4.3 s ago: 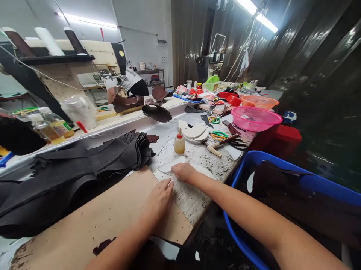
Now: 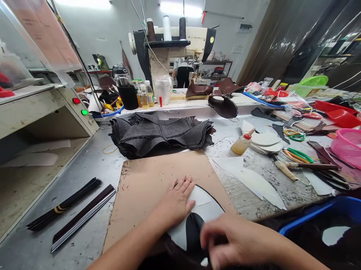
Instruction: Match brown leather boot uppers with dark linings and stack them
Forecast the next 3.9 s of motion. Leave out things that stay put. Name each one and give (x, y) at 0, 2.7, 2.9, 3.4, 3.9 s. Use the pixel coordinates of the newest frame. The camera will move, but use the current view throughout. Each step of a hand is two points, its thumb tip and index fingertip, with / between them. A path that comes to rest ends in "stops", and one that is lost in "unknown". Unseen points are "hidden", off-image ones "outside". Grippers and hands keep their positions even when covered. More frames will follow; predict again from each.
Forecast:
brown leather boot upper: (192, 229) (182, 198) stops
pale gray heel stiffener piece: hidden outside outside (194, 249) (188, 247)
left hand: (195, 200)/(196, 183) outside outside (184, 262)/(186, 250) (177, 244)/(181, 236)
right hand: (205, 255)/(199, 244) outside/(78, 257) unknown

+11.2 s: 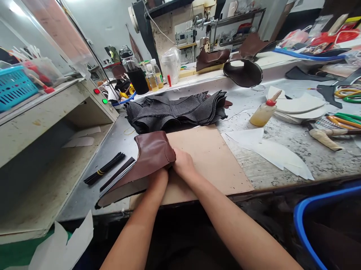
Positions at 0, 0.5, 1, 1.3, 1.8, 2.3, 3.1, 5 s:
brown leather boot upper: (148, 161) (153, 162) (157, 148) (163, 130) (154, 121) (155, 124) (161, 167) (160, 159)
narrow dark reinforcement strip: (117, 174) (117, 174) (117, 174) (117, 174) (117, 174) (117, 174) (117, 174) (131, 208)
left hand: (167, 154)/(163, 150) (181, 152)/(173, 143) unknown
right hand: (170, 155)/(169, 158) (169, 151)/(163, 144) (156, 194)/(144, 196) (193, 146)/(157, 138) (184, 133)/(176, 130) (191, 143)/(170, 142) (159, 169)/(164, 169) unknown

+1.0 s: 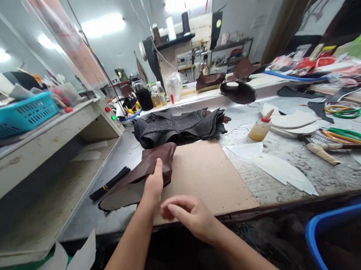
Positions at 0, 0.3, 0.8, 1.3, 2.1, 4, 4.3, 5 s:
brown leather boot upper: (167, 162) (175, 148) (167, 141) (168, 142) (170, 181) (170, 173) (170, 173) (177, 185)
narrow dark reinforcement strip: (123, 188) (123, 188) (123, 188) (123, 188) (123, 188) (140, 223) (170, 222) (153, 177)
right hand: (168, 207)/(156, 209) (201, 162)/(169, 154) (193, 150)/(185, 147) (199, 159)/(179, 158) (169, 183)/(172, 183) unknown

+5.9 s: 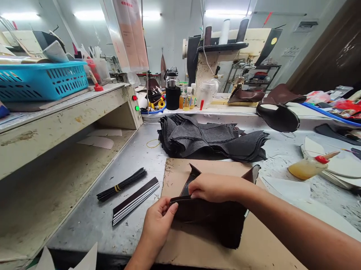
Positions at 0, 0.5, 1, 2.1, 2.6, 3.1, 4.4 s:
brown leather boot upper: (215, 214) (234, 227) (248, 250) (279, 210) (266, 184) (266, 184) (252, 236)
narrow dark reinforcement strip: (183, 199) (197, 205) hidden hidden hidden hidden hidden
black fabric boot lining: (211, 136) (211, 136) (211, 136) (211, 136) (206, 127) (238, 120) hidden
left hand: (180, 203)/(179, 209) (192, 209)/(196, 208) outside unknown
right hand: (194, 195)/(192, 202) (204, 208)/(203, 210) (266, 249)/(250, 236) (289, 227)/(266, 217) (216, 133)/(217, 131) (237, 124)/(229, 128) outside/(357, 236)

